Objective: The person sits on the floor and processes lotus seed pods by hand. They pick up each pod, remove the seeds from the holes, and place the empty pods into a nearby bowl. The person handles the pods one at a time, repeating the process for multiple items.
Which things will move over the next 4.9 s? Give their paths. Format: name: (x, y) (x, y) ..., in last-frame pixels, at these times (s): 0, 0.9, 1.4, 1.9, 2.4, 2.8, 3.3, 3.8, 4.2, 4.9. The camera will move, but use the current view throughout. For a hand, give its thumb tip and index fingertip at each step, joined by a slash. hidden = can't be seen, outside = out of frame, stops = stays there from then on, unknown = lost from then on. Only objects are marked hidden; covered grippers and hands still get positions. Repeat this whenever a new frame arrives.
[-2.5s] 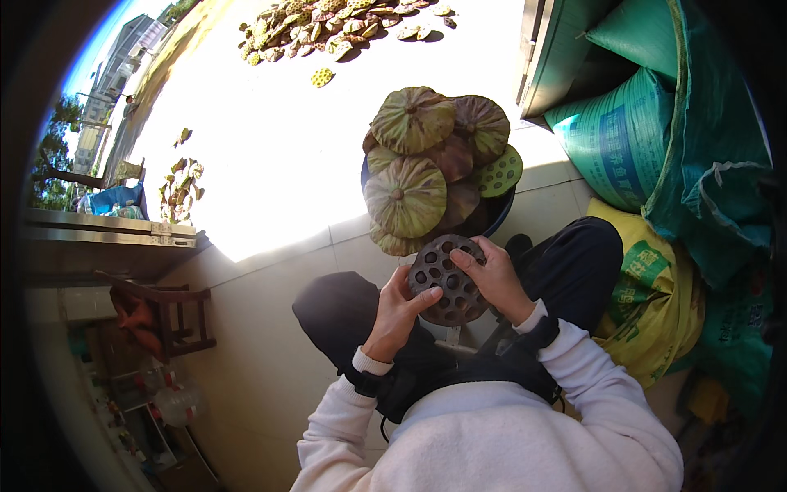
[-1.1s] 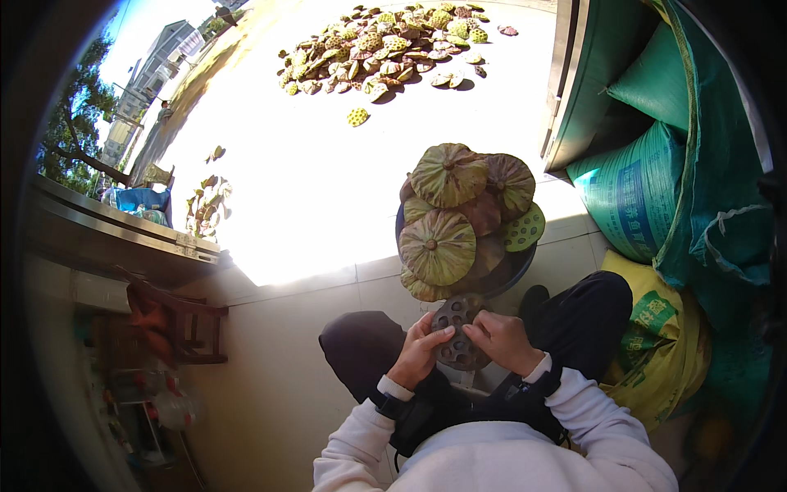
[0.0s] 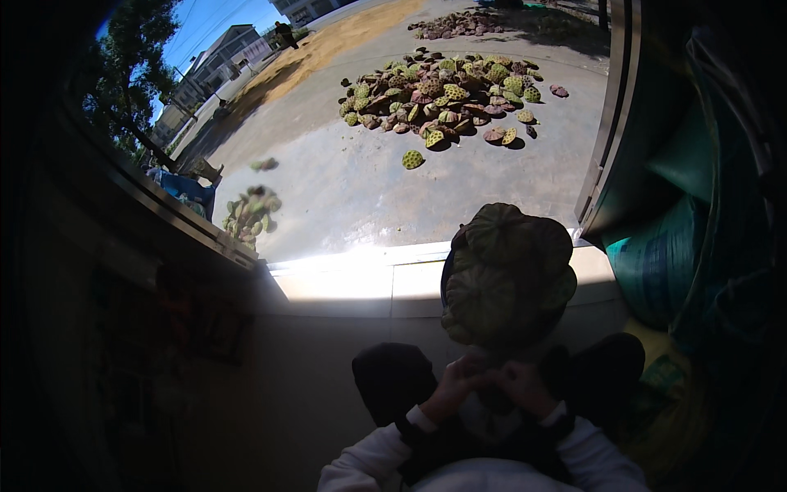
dark brown lotus pod: (491, 386) (488, 387) (498, 386) (499, 380) (498, 381) (498, 382) (496, 378) (498, 387) (498, 371) (497, 369)
left hand: (489, 378)/(490, 361) (485, 374)/(486, 363) (489, 372)/(490, 362) (487, 368)/(486, 359) (488, 373)/(482, 362) (490, 369)/(489, 361) (485, 368)/(485, 355) (495, 376)/(498, 363) (475, 364)/(475, 350) (482, 357)/(480, 343)
right hand: (491, 373)/(501, 381) (495, 380)/(506, 379) (493, 378)/(508, 379) (497, 373)/(509, 376) (498, 374)/(508, 378) (499, 371)/(507, 375) (507, 366)/(510, 370) (506, 364)/(510, 376) (561, 320)/(553, 313) (510, 350)/(512, 345)

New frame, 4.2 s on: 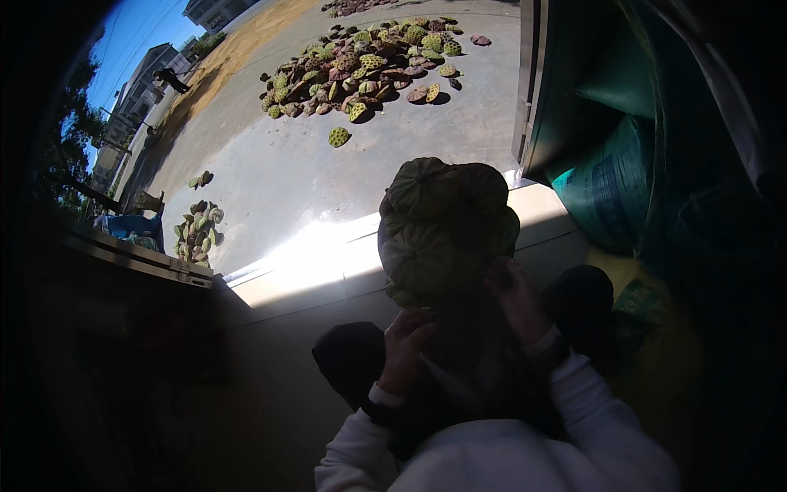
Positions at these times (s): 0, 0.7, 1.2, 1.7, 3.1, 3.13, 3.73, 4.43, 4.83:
dark brown lotus pod: (457, 330) (454, 328) (445, 340) (447, 341) hidden hidden hidden hidden hidden
green-faced lotus pod with purple back: (459, 221) (459, 221) (459, 221) (459, 221) (464, 221) (463, 221) (461, 221) (442, 325) (448, 342)
left hand: (431, 328)/(429, 313) (434, 319)/(430, 305) (440, 336)/(429, 315) (434, 335)/(428, 314) (431, 336)/(435, 328) (432, 336)/(435, 328) (427, 309)/(421, 292) (449, 331)/(441, 306) (450, 342)/(448, 321)
right hand: (512, 264)/(502, 258) (464, 305)/(466, 300) (446, 331)/(463, 328) (458, 317)/(463, 323) (479, 227)/(462, 205) (479, 227)/(462, 205) (487, 228)/(482, 218) (467, 303)/(473, 306) (459, 308)/(463, 321)

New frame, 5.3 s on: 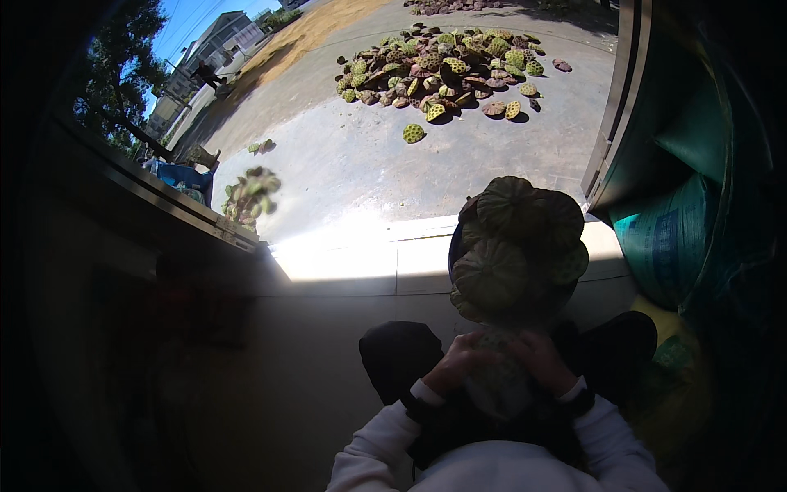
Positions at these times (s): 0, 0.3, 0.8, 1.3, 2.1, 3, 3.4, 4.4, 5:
green-faced lotus pod with purple back: (494, 358) (495, 359) (499, 360) (510, 349) (500, 353) (509, 364) (512, 369) (507, 350) (509, 351)
left hand: (500, 358)/(505, 341) (496, 357)/(504, 337) (495, 357)/(504, 338) (512, 347)/(508, 327) (503, 345)/(502, 332) (513, 355)/(508, 319) (518, 364)/(514, 320) (508, 344)/(497, 321) (511, 362)/(508, 342)
right hand: (508, 345)/(511, 349) (516, 349)/(509, 355) (517, 353)/(514, 354) (536, 327)/(529, 331) (526, 328)/(516, 336) (525, 327)/(511, 339) (522, 332)/(508, 340) (517, 334)/(515, 332) (519, 336)/(511, 333)

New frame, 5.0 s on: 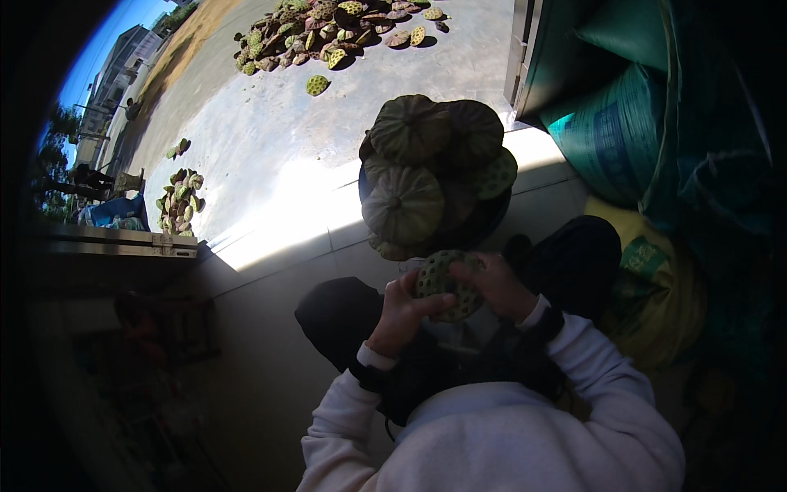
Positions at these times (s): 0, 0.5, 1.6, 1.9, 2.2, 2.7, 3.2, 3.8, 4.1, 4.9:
green-faced lotus pod with purple back: (448, 285) (450, 277) (441, 278) (456, 289) (471, 192) (433, 116) (400, 60) stops
large dark purple lotus pod: (457, 204) (457, 204) (457, 204) (457, 204) (459, 206) (460, 209) (458, 212) (467, 258) (441, 287) (426, 301)
left hand: (451, 298)/(445, 276) (447, 288)/(443, 268) (438, 289)/(435, 273) (452, 301)/(449, 287) (439, 291)/(440, 297) (406, 257)/(399, 233) (395, 251)/(391, 229) (427, 251)/(423, 234) (438, 289)/(427, 260) (423, 297)/(414, 274)
right hand: (453, 268)/(446, 265) (457, 259)/(470, 249) (513, 207)/(502, 201) (476, 274)/(475, 262) (526, 226)/(505, 203) (473, 218)/(452, 196) (486, 211)/(474, 198) (489, 228)/(487, 231) (453, 258)/(461, 256) (450, 270)/(446, 270)

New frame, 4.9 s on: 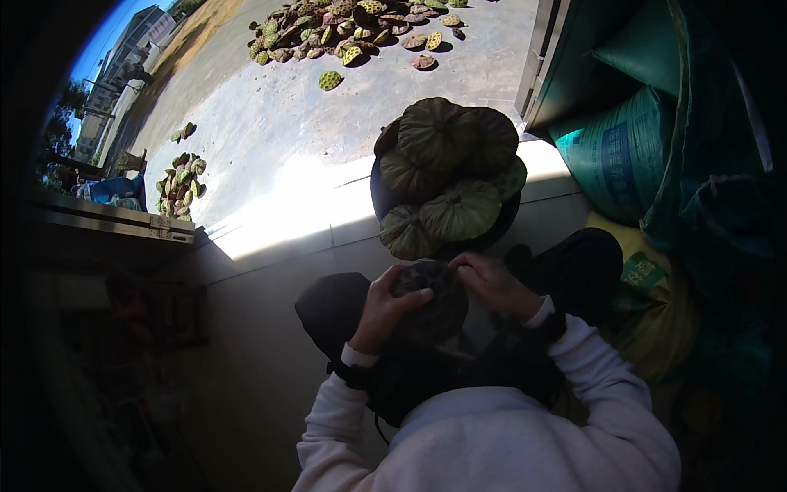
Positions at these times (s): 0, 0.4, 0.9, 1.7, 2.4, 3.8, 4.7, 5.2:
large dark purple lotus pod: (430, 301) (431, 300) (436, 305) (434, 302) (438, 301) (455, 301) (443, 300) (445, 299)
left hand: (429, 296)/(421, 273) (437, 299)/(427, 269) (435, 298)/(429, 270) (432, 290)/(427, 266) (441, 289)/(431, 265) (445, 301)/(445, 281) (439, 285)/(432, 271) (435, 278)/(432, 268)
right hand: (457, 271)/(452, 271) (445, 274)/(458, 289) (456, 266)/(461, 287) (455, 273)/(461, 288) (486, 247)/(479, 253) (468, 268)/(451, 268) (448, 279)/(467, 283) (465, 263)/(472, 279)

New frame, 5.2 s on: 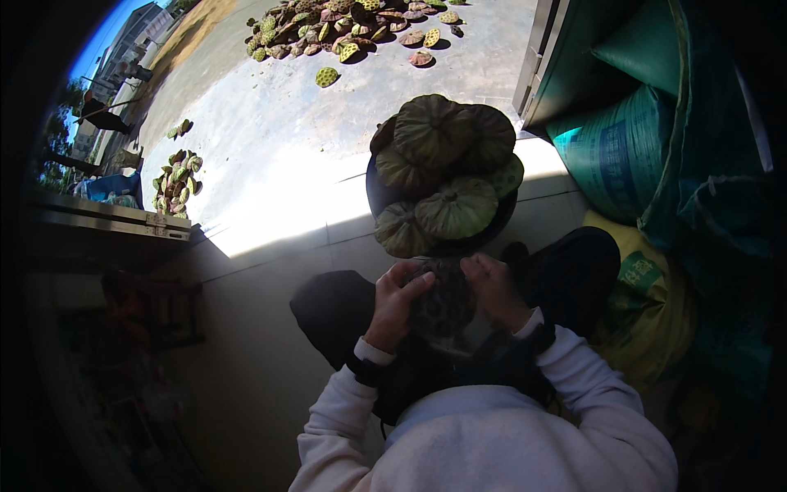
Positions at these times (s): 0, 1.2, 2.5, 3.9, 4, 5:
large dark purple lotus pod: (440, 298) (448, 301) (442, 295) (444, 301) (444, 301) (455, 289)
left hand: (431, 276)/(427, 266) (432, 273)/(433, 268) (432, 294)/(431, 271) (441, 278)/(438, 264) (440, 278)/(438, 264) (438, 272)/(431, 257)
right hand: (461, 261)/(468, 278) (474, 255)/(471, 241) (461, 265)/(467, 277) (449, 281)/(463, 284) (450, 281)/(463, 284) (522, 204)/(507, 190)

